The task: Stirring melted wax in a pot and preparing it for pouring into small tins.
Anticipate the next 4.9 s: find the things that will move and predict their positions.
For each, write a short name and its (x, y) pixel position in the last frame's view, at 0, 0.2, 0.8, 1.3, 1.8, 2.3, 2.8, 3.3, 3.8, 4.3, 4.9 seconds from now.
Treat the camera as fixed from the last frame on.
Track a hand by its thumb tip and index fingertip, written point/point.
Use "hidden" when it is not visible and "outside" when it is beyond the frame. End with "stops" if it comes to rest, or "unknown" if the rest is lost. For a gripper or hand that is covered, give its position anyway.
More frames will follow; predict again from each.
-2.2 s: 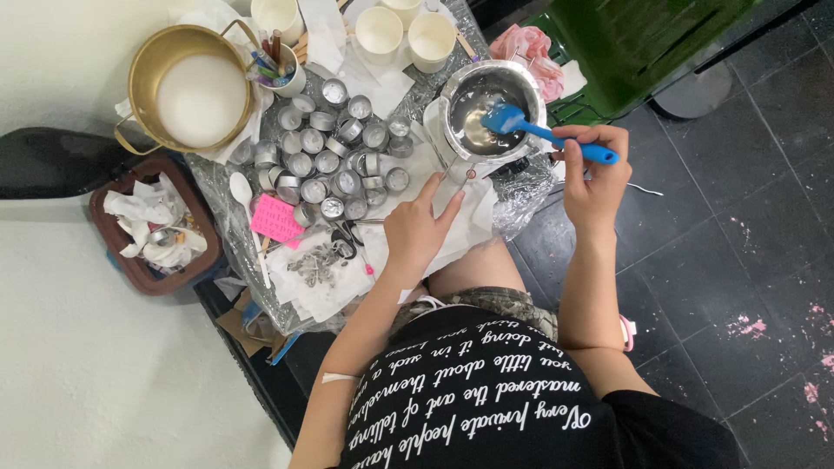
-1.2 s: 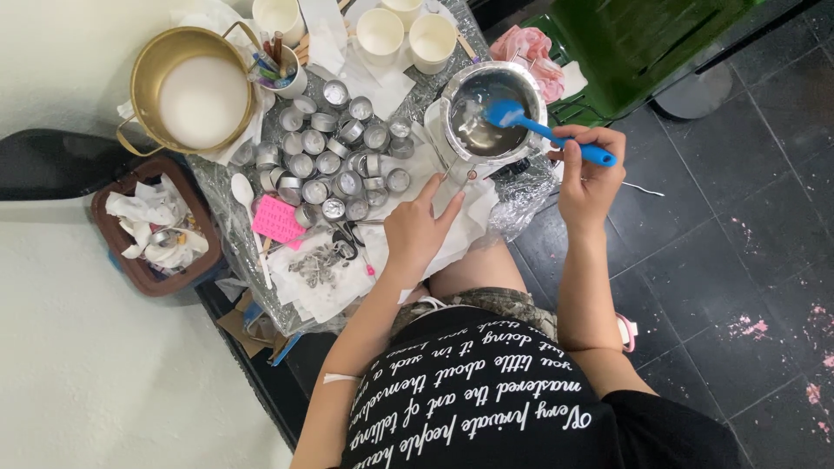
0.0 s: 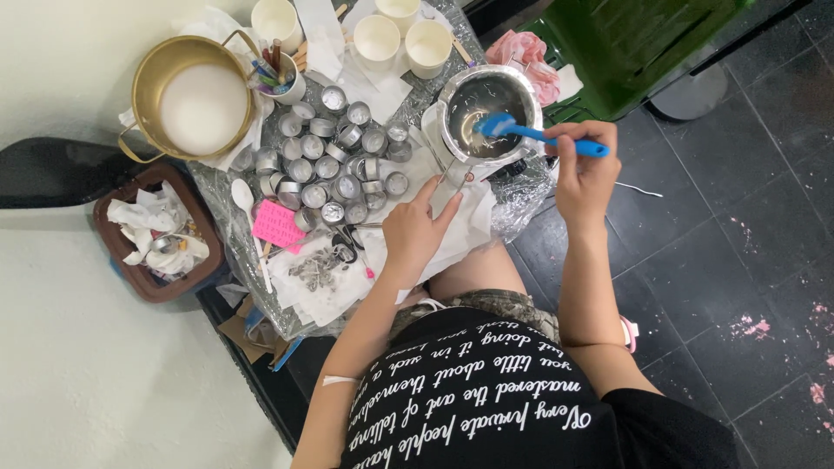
blue silicone spatula: (540, 135) (532, 142) (551, 125) (562, 140) (529, 136) (532, 141) (541, 147) (536, 150) (541, 143) (543, 142) (543, 149)
right hand: (563, 133)/(574, 132) (559, 136)/(568, 134) (584, 125)/(597, 119) (600, 136)/(608, 135) (552, 144)/(564, 138) (555, 145)/(565, 140) (563, 145)/(574, 144) (560, 150)/(567, 149) (564, 142)/(571, 144) stops

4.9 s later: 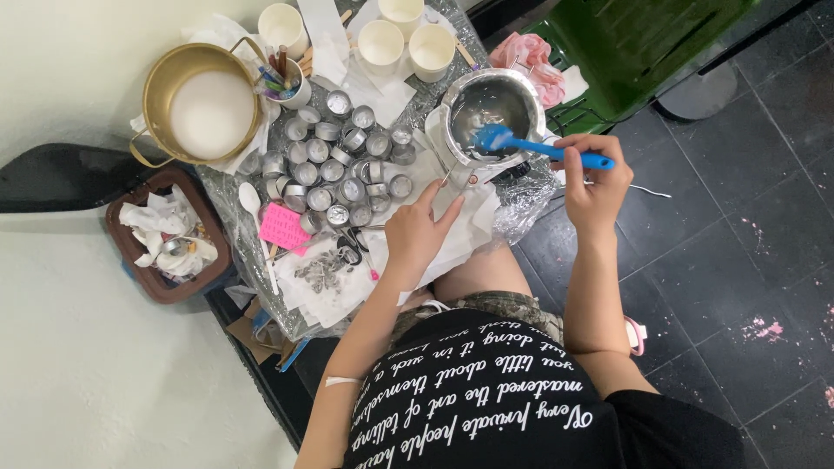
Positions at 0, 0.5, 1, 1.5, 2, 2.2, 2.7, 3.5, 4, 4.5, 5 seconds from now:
blue silicone spatula: (543, 149) (539, 140) (532, 149) (542, 145) (544, 154) (531, 155) (546, 149) (546, 152) (546, 135) (528, 134) (530, 154)
left hand: (460, 202)/(442, 184) (459, 202)/(441, 182) (459, 202)/(441, 183) (459, 202)/(441, 184) (459, 203)/(441, 184) (458, 203)/(441, 185) (459, 203)/(441, 183) (458, 203)/(442, 184) (459, 204)/(442, 186) (462, 204)/(441, 187) (470, 215)/(462, 211)
right hand: (569, 145)/(575, 146) (560, 145)/(569, 144) (558, 149)/(564, 149) (562, 150)/(569, 150) (572, 149)/(575, 153) (549, 154)/(561, 155) (567, 144)/(574, 147) (573, 144)/(580, 147) (569, 133)/(577, 137) (542, 137)/(552, 139) (555, 148)/(558, 150)

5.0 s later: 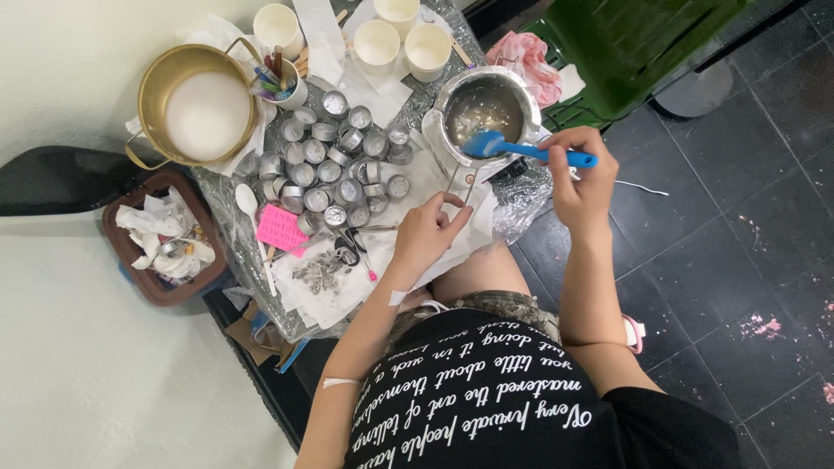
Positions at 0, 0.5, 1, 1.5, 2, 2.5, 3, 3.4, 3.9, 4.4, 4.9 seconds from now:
blue silicone spatula: (529, 151) (541, 139) (522, 137) (524, 155) (540, 141) (537, 135) (526, 138) (535, 153) (535, 136) (513, 147) (515, 141)
left hand: (469, 213)/(461, 209) (468, 209)/(461, 196) (466, 209)/(457, 200) (465, 209)/(457, 201) (465, 208)/(456, 202) (464, 209)/(455, 205) (466, 208)/(456, 206) (468, 209)/(458, 205) (462, 210)/(452, 205) (458, 217)/(446, 200) (452, 216)/(433, 181)
right hand: (554, 145)/(556, 147) (562, 134)/(570, 140) (534, 136)/(545, 137) (542, 147)/(546, 148) (562, 130)/(564, 135) (555, 128)/(560, 130) (538, 143)/(547, 142) (561, 141)/(562, 145) (556, 136)/(564, 137) (536, 150)/(547, 151) (541, 147)/(553, 146)

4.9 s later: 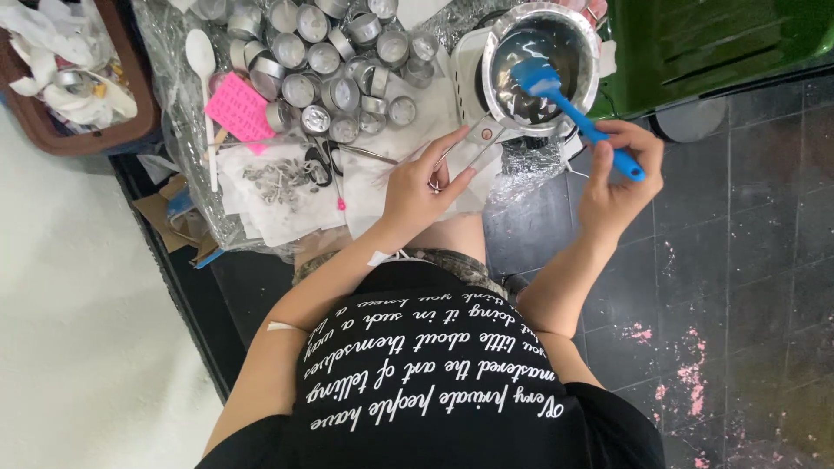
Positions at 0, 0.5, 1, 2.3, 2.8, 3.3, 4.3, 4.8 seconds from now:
blue silicone spatula: (576, 116) (601, 116) (592, 107) (618, 114) (633, 115) (624, 126) (587, 122) (579, 117)
thin pink-handled metal tool: hidden hidden hidden (409, 140) (400, 103) (495, 49) (560, 165) (576, 167)
left hand: (470, 174)/(465, 128) (455, 183)/(450, 137) (454, 179)/(450, 143) (406, 153)/(410, 138) (427, 103)/(411, 86) (515, 65)/(514, 53) (560, 152)/(601, 127) (543, 159)/(560, 176)
right hand: (603, 135)/(612, 138) (639, 141)/(649, 138) (634, 133)/(645, 132) (658, 147)/(671, 147) (673, 149)/(681, 151) (679, 170)/(682, 166) (551, 174)/(572, 160) (553, 159)/(570, 170)

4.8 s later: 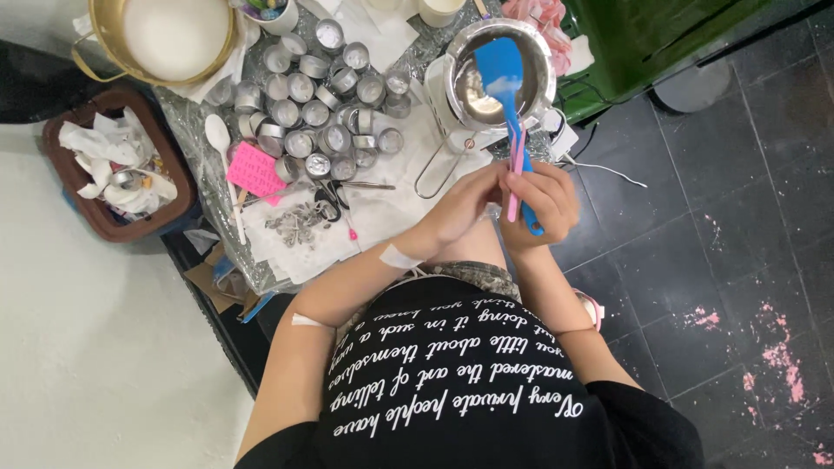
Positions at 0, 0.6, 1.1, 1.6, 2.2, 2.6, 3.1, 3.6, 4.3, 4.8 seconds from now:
blue silicone spatula: (515, 130) (505, 149) (465, 159) (439, 166) (442, 166) (442, 167) (447, 168) (451, 165) (457, 158) (461, 161)
thin pink-handled metal tool: (517, 172) (546, 198) (557, 81) (502, 72) (524, 81) (525, 82) (560, 73) (558, 88) (541, 106) (526, 121)
left hand: (499, 173)/(520, 184) (506, 157)/(527, 167) (459, 186)/(478, 192) (425, 187)/(450, 193) (426, 189)/(449, 196) (426, 189)/(450, 196) (433, 193)/(456, 198) (440, 190)/(462, 195) (442, 185)/(467, 190) (443, 184)/(468, 193)
right hand: (498, 170)/(511, 176) (567, 231)/(573, 217) (555, 81)/(567, 76) (496, 79)/(508, 74) (514, 90)/(527, 86) (518, 87)/(528, 87) (564, 76)/(573, 75) (569, 89)/(572, 99) (549, 104)/(557, 121) (538, 125)/(542, 136)

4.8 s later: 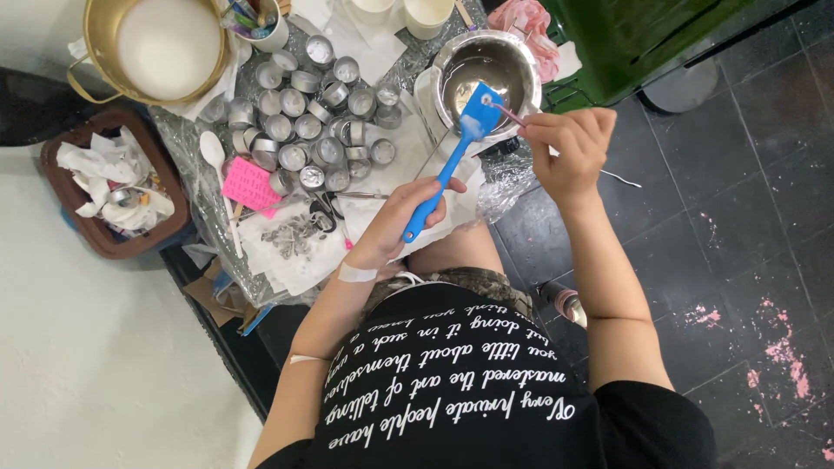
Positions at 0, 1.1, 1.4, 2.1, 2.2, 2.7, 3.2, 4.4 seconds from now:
blue silicone spatula: (453, 160) (332, 203) (231, 246) (214, 233) (234, 225) (350, 196) (347, 193) (361, 192)
thin pink-handled metal tool: (516, 119) (424, 122) (311, 207) (375, 195) (454, 129) (504, 61) (540, 49) (559, 75)
left hand: (436, 184)/(461, 192) (325, 238)/(353, 230) (237, 283)/(267, 265) (216, 267)/(245, 248) (231, 259)/(263, 244) (333, 230)/(363, 227) (333, 226)/(362, 224) (347, 222)/(373, 221)
right hand: (529, 122)/(533, 133) (431, 119)/(440, 125) (315, 200)/(315, 201) (368, 190)/(369, 183) (456, 129)/(457, 123) (492, 70)/(507, 65) (545, 53)/(552, 52) (558, 73)/(566, 77)

